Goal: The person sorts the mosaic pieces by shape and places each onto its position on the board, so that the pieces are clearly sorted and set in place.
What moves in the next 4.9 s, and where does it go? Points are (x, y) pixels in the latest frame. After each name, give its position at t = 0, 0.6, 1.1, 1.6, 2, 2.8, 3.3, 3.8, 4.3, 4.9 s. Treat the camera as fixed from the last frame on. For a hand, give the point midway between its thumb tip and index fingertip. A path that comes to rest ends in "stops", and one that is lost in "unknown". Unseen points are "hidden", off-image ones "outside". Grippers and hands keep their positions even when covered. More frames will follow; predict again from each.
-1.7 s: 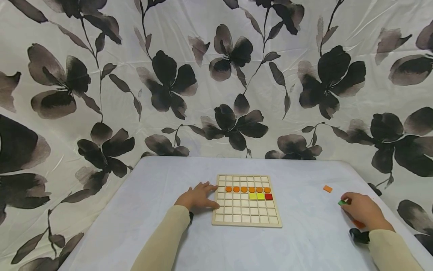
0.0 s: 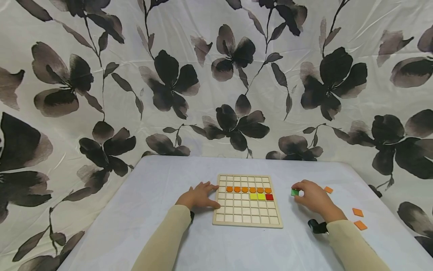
green square tile: (295, 193) (280, 193) (270, 193) (262, 194) (255, 195) (248, 195) stops
right hand: (287, 194) (271, 194) (261, 194) (254, 194) (248, 194) (240, 194) (238, 194) (238, 195) (250, 193) (275, 197)

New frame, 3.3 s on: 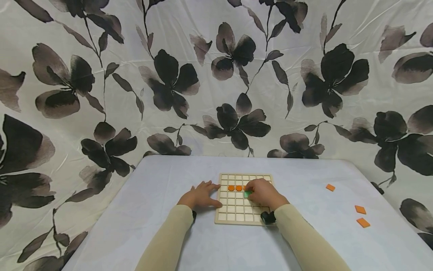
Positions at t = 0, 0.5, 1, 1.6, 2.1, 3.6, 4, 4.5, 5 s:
orange square tile: (363, 223) (363, 223) (363, 223) (363, 223) (363, 223) (363, 223) (363, 223) (361, 219) (350, 215)
right hand: (240, 193) (240, 194) (252, 192) (277, 195) (295, 199) (347, 213) (352, 218) (351, 220) (339, 214)

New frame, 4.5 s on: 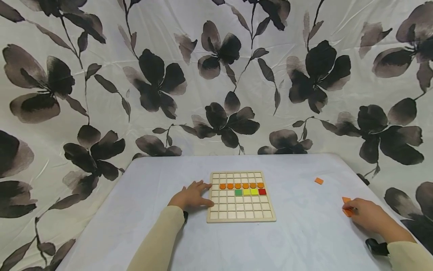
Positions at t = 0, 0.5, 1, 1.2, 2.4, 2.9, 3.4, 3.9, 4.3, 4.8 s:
orange square tile: (348, 212) (337, 207) (316, 202) (306, 199) (266, 189) (253, 187) (241, 187) (233, 189) (231, 191) (231, 192)
right hand: (338, 212) (327, 208) (308, 203) (297, 200) (257, 189) (243, 189) (231, 187) (224, 190) stops

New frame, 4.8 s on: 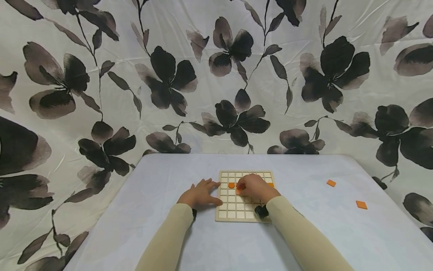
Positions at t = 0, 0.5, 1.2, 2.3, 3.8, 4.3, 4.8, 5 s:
orange square tile: (361, 205) (361, 205) (361, 205) (361, 205) (363, 207) (360, 206) (344, 202) (332, 198)
right hand: (231, 190) (231, 192) (245, 189) (293, 197) (356, 209) (352, 209) (334, 203) (322, 198)

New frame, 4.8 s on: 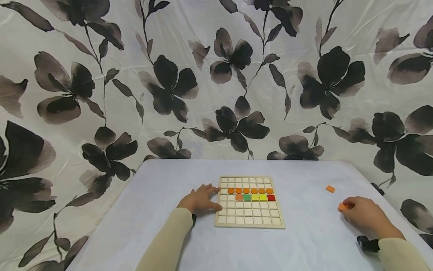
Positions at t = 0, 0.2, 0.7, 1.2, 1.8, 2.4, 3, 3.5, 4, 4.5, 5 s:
orange square tile: (343, 207) (331, 202) (304, 197) (283, 194) (266, 192) (252, 193) (239, 194) (233, 195) (231, 195) stops
right hand: (333, 208) (321, 203) (295, 198) (275, 195) (258, 193) (244, 193) (232, 193) (226, 194) stops

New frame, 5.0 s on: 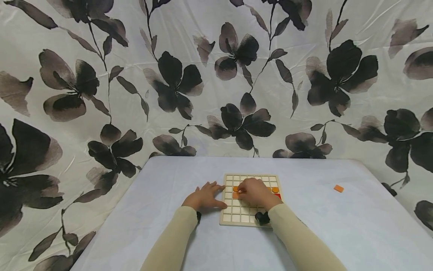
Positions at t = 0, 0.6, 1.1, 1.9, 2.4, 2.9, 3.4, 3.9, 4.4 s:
orange square tile: (339, 188) (339, 188) (339, 188) (337, 187) (336, 186) (339, 186) (339, 186) (323, 184) (303, 181)
right hand: (231, 192) (250, 188) (270, 183) (318, 183) (327, 187) (330, 189) (329, 191) (314, 186) (293, 181)

